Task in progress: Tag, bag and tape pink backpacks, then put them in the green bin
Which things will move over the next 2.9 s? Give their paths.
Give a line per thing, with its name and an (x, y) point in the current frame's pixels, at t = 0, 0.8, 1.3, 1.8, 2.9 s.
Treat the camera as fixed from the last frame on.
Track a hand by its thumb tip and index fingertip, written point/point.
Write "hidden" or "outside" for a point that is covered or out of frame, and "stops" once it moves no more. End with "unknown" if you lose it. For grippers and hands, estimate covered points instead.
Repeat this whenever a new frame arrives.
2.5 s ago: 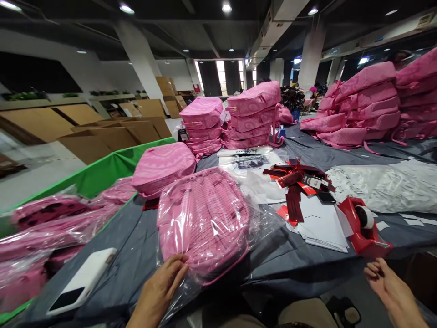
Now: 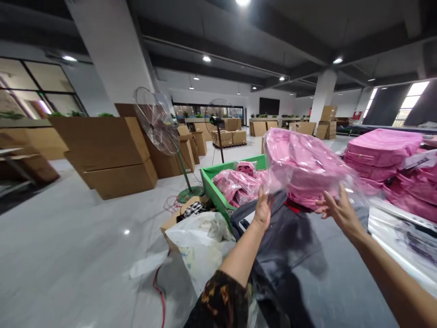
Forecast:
pink backpack in clear plastic bag: (306, 164) (238, 190) stops
pink patterned backpack: (311, 195) (315, 193) (370, 300) outside (318, 259)
left hand: (272, 194)/(284, 201) (287, 269)/(285, 257) outside outside (285, 289)/(285, 317)
right hand: (319, 192)/(321, 189) (323, 213)/(322, 215) outside outside unknown

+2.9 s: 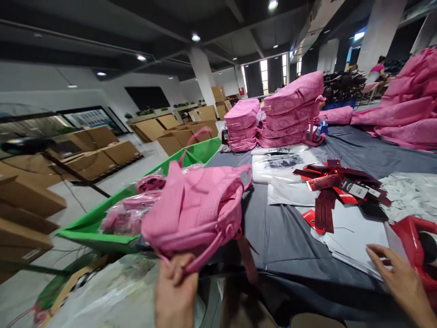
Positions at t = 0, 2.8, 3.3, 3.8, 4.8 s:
pink patterned backpack: (197, 210) (212, 213) (217, 210) (208, 214) (208, 214)
black and red hang tag: (247, 260) (258, 273) (269, 284) (256, 296) (242, 279)
translucent white wrapping sheet: (355, 235) hidden hidden hidden (237, 264)
left hand: (170, 250)/(165, 266) (230, 267)/(244, 254) (254, 260)/(256, 256) (239, 282)/(250, 274) (226, 279)/(230, 271)
right hand: (365, 251)/(364, 248) (277, 262)/(266, 262) unknown

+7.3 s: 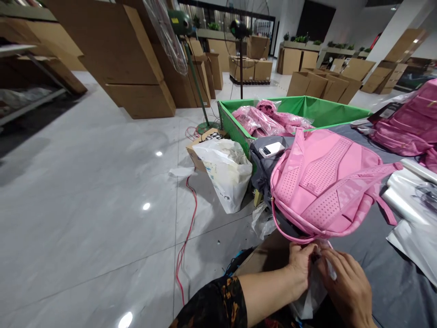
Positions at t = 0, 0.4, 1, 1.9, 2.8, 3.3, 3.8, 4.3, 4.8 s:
pink patterned backpack: (326, 182) (326, 182) (326, 182) (326, 182) (326, 182) (308, 186) (307, 181) (313, 186) (325, 188)
translucent white wrapping sheet: (311, 292) (325, 302) (325, 312) (337, 295) (352, 300) (343, 307) (338, 298) (351, 309) (350, 305)
left hand: (323, 243)/(316, 241) (322, 249)/(316, 246) (326, 256)/(323, 248) (324, 244)/(325, 243) (342, 264)/(340, 250) (336, 264)/(322, 258) (329, 258)/(317, 255) (337, 265)/(325, 260) (342, 261)/(336, 252)
right hand: (323, 256)/(320, 248) (330, 247)/(328, 246) (329, 254)/(323, 251) (331, 249)/(329, 252) (334, 244)/(328, 252) unknown

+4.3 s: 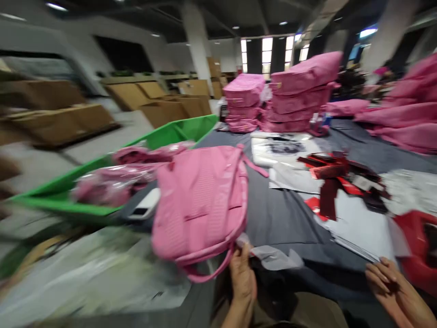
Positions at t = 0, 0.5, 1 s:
left hand: (248, 243)/(249, 244) (243, 240)/(247, 232) unknown
right hand: (381, 259)/(390, 279) (243, 239)/(252, 242) (245, 233)/(251, 237)

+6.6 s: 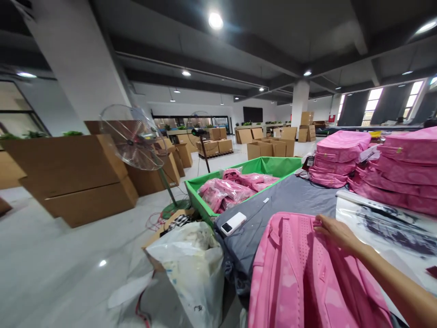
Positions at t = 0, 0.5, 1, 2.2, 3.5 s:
pink patterned backpack: (311, 278) (306, 264) (321, 297) (318, 275) (315, 285)
right hand: (315, 225)/(321, 226) (321, 229)/(320, 223) (339, 273)/(335, 264) (344, 239)/(334, 232) (302, 250)/(296, 248)

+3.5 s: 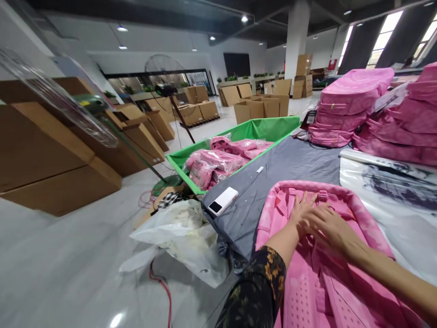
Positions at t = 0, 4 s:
pink patterned backpack: (321, 260) (317, 239)
clear printed plastic bag: (395, 190) (405, 199)
left hand: (329, 219)/(327, 204) (348, 261)/(331, 224)
right hand: (307, 227)/(300, 223) (423, 143)/(422, 159)

